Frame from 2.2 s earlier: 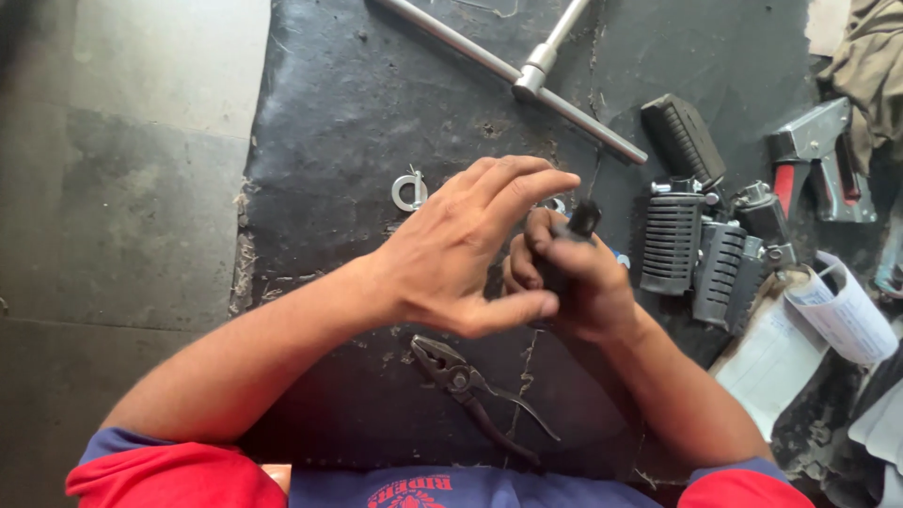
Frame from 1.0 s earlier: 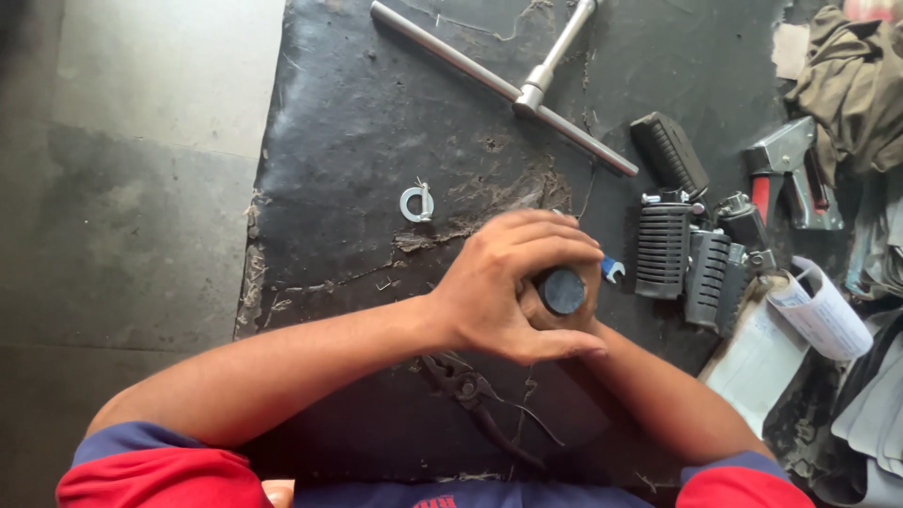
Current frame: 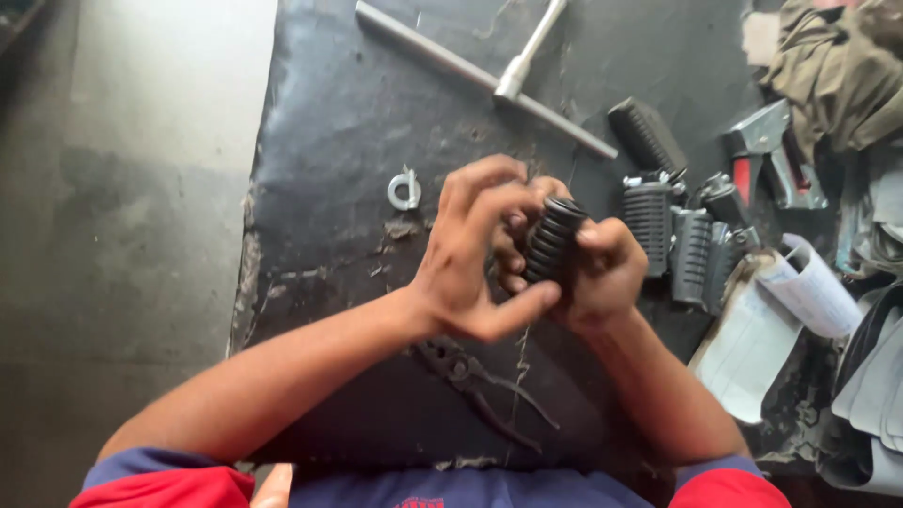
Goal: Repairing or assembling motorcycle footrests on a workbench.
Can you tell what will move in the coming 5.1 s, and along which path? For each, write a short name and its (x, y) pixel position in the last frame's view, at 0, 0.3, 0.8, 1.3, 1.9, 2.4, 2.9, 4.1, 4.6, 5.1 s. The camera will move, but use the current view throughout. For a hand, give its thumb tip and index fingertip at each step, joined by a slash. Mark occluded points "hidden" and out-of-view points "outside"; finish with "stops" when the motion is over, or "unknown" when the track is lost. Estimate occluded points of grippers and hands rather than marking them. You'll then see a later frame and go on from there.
ribbed black rubber sleeve: (552, 244) (577, 247) (574, 235) (560, 235) (558, 251) (554, 240) (563, 226) (564, 236) (572, 220) (550, 260)
black flanged metal tube: (560, 220) (576, 204) (574, 196) (557, 197) (559, 217) (552, 210) (562, 197) (565, 206) (585, 202) (550, 256)
left hand: (550, 287)/(529, 194) (559, 309)/(550, 189) (558, 290)/(553, 196) (556, 289)/(542, 188) (547, 291)/(542, 205) (540, 274)/(542, 211) (534, 265)/(552, 194) (553, 253)/(560, 208) (528, 245)/(554, 203) (577, 299)/(579, 233)
right hand: (591, 225)/(535, 195) (602, 227)/(577, 174) (567, 255)/(606, 182) (553, 256)/(587, 189) (553, 263)/(595, 207) (520, 248)/(581, 212) (530, 228)/(588, 198) (599, 210)/(520, 187) (611, 211)/(566, 179) (502, 259)/(512, 235)

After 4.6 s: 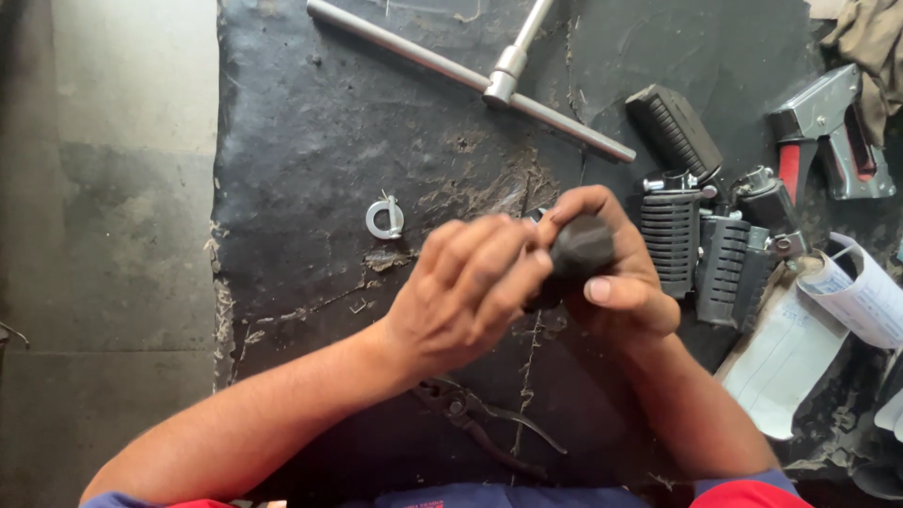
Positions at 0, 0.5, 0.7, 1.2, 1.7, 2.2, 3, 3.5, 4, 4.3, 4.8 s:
ribbed black rubber sleeve: (567, 268) (542, 307) (524, 293) (527, 295) (530, 295) (521, 298) (568, 438) outside outside (562, 457) (558, 357)
black flanged metal tube: (583, 247) (543, 303) (525, 289) (530, 290) (532, 287) (524, 289) (530, 428) (522, 507) outside (519, 451) (509, 346)
left hand: (520, 285)/(543, 253) (568, 364)/(571, 292) (543, 307)/(546, 285) (533, 300)/(536, 267) (542, 329)/(541, 284) (536, 337)/(545, 295) (550, 467)/(534, 423) outside/(513, 505) outside/(505, 502) (511, 477)/(497, 439) (512, 371)/(507, 333)
right hand: (610, 268)/(563, 215) (493, 294)/(505, 267) (489, 278)/(501, 255) (494, 283)/(518, 257) (496, 287)/(509, 277) (487, 300)/(495, 286) (550, 474)/(541, 464) outside outside (548, 494)/(539, 461) (544, 370)/(521, 357)

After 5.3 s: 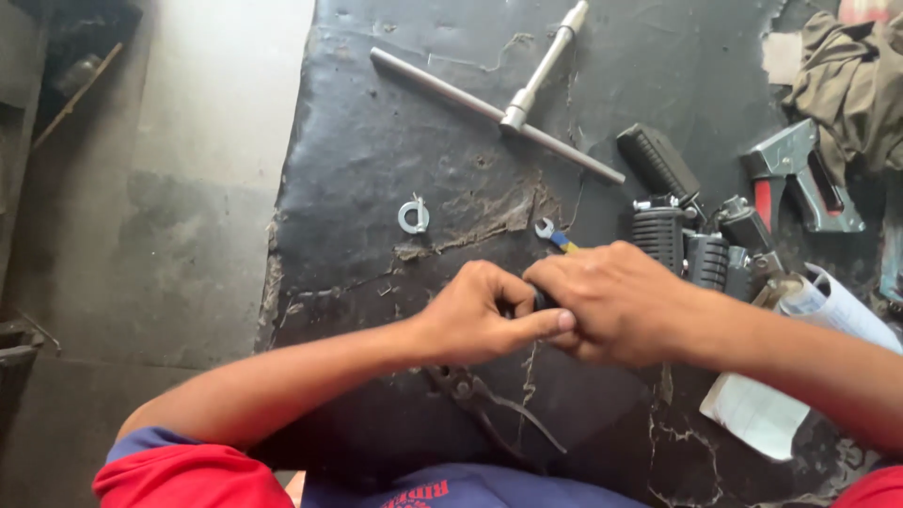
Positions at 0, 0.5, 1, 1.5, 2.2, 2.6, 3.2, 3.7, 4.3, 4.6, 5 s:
ribbed black rubber sleeve: (562, 303) (564, 335) (570, 344) (582, 341) (575, 295) (574, 325) (601, 383) (644, 422) (546, 347) (515, 351) (518, 365)
black flanged metal tube: (536, 299) (514, 315) (525, 327) (541, 317) hidden hidden (551, 345) (566, 348) (520, 273) (543, 250) (504, 262)
left hand: (560, 335)/(509, 344) (542, 333)/(497, 354) (537, 344)/(490, 359) (541, 342)/(508, 354) (520, 262)/(507, 276) (521, 289)/(509, 293) (531, 312)/(511, 323) (523, 275)/(499, 305) (504, 273)/(466, 265) (502, 268)/(510, 228) (475, 236)/(497, 225)
right hand: (551, 332)/(545, 290) (575, 325)/(549, 296) (592, 338)/(560, 298) (591, 351)/(560, 303) (555, 325)/(562, 287) (568, 348)/(570, 322) (589, 399)/(571, 369) (638, 446)/(609, 398) (536, 365)/(543, 317) (519, 354)/(537, 306) (523, 294)/(519, 254)

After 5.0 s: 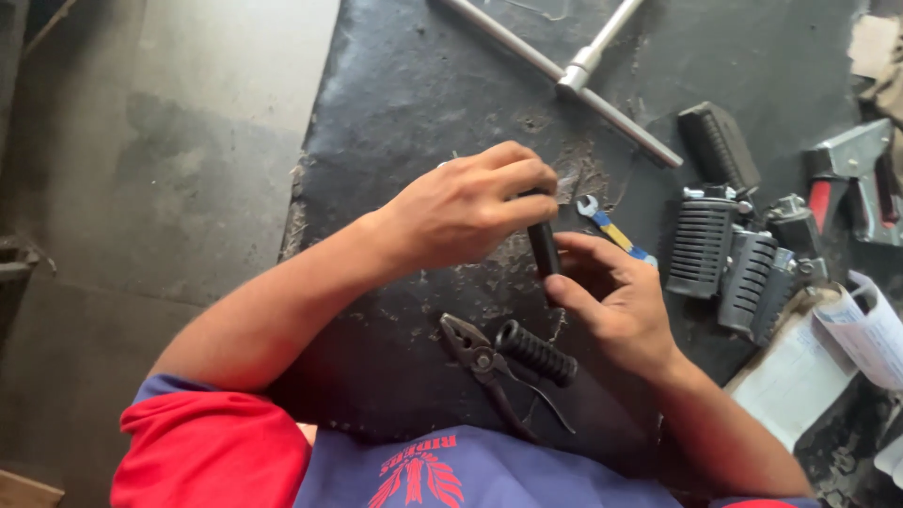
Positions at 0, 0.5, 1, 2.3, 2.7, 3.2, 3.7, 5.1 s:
ribbed black rubber sleeve: (536, 353) (536, 353) (527, 347) (493, 198) stops
black flanged metal tube: (542, 246) (526, 176) (525, 160) stops
small silver pin: (456, 166) (456, 166) (462, 159) (474, 127) stops
dark combination pliers: (488, 364) (488, 364) (488, 364) (488, 364) (488, 364) (488, 364) (488, 364) (579, 372)
black ribbed footrest with pin and washer: (700, 246) (700, 246) (700, 246) (700, 246) (700, 246) (681, 230) (580, 279) (559, 286)
left hand: (518, 215)/(546, 205) (465, 111)/(436, 82) (446, 182)/(452, 137) (538, 287)/(537, 244) (549, 286)/(549, 241) (626, 337)/(620, 298) (586, 257)/(603, 226) (606, 311)/(609, 257)
right hand: (556, 279)/(553, 239) (512, 203)/(534, 168) (512, 361)/(512, 306) (628, 301)/(640, 287) (624, 297)/(650, 277) (655, 240)/(716, 235) (589, 316)/(612, 275) (596, 409)/(563, 364)

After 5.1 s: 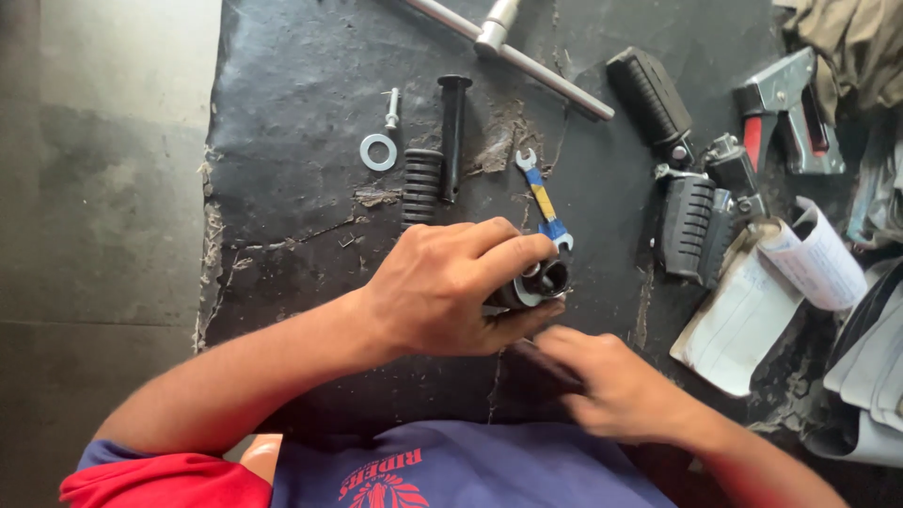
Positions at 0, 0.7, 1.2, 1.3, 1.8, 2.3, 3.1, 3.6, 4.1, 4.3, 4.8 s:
dark combination pliers: (547, 363) (604, 291) (585, 305) (586, 305) (585, 313) (577, 315) (600, 309) (611, 300) (618, 291) (605, 301) (620, 323)
black ribbed footrest with pin and washer: (505, 285) (473, 264) (472, 274) (472, 276) (484, 287) (482, 281) (501, 270) (499, 266) (499, 254) (500, 263) (497, 302)
left hand: (551, 311)/(546, 253) (530, 245)/(546, 239) (538, 263)/(560, 266) (538, 270)/(563, 270) (553, 273)/(575, 289) (551, 261)/(579, 275) (560, 303)/(568, 251) (562, 298)/(557, 251) (558, 273)/(547, 232) (557, 287)/(545, 249) (551, 349)/(547, 324)
right hand: (569, 398)/(531, 355) (640, 333)/(648, 276) (626, 321)/(640, 273) (627, 317)/(636, 273) (617, 319)/(626, 283) (606, 326)/(615, 302) (622, 345)/(590, 309) (628, 320)/(622, 304) (628, 329)/(614, 288) (623, 337)/(610, 299) (632, 303)/(616, 280)

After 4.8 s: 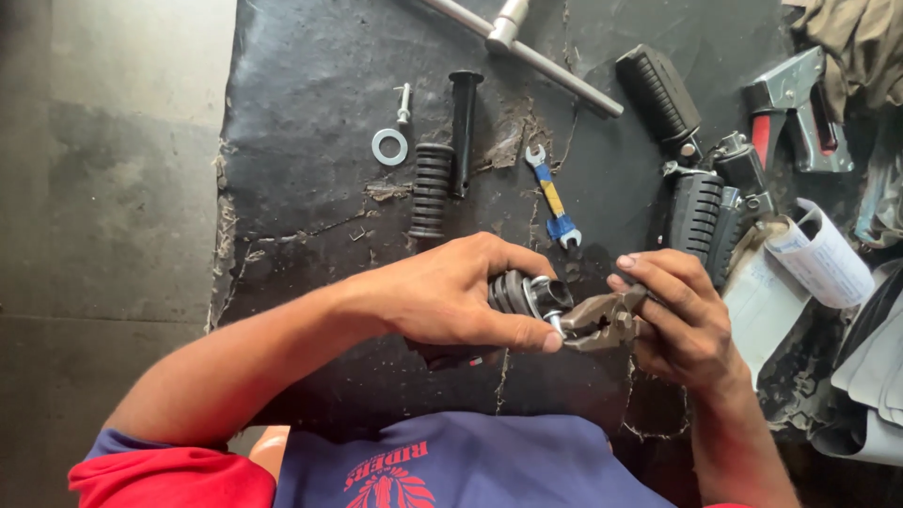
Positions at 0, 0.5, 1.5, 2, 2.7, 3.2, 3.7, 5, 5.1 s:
dark combination pliers: (621, 319) (624, 331) (639, 337) (627, 321) (579, 291) (623, 283) (596, 306) (609, 335) (612, 336)
black ribbed footrest with pin and washer: (497, 299) (497, 306) (519, 329) (519, 301) (508, 255) (520, 271) (506, 270) (489, 266) (490, 266)
left hand: (550, 347)/(547, 321) (542, 358)/(541, 317) (554, 344)/(558, 287) (550, 318)/(560, 264) (562, 281)/(566, 224) (562, 279)/(556, 251) (548, 305)/(569, 299) (533, 323)/(550, 318) (536, 324)/(551, 318)
right hand: (633, 299)/(617, 276) (616, 305)/(617, 288) (626, 356)/(647, 292) (632, 320)/(642, 293) (594, 354)/(568, 324) (636, 332)/(633, 294) (646, 348)/(619, 318) (655, 338)/(656, 318) (648, 335)/(653, 312)

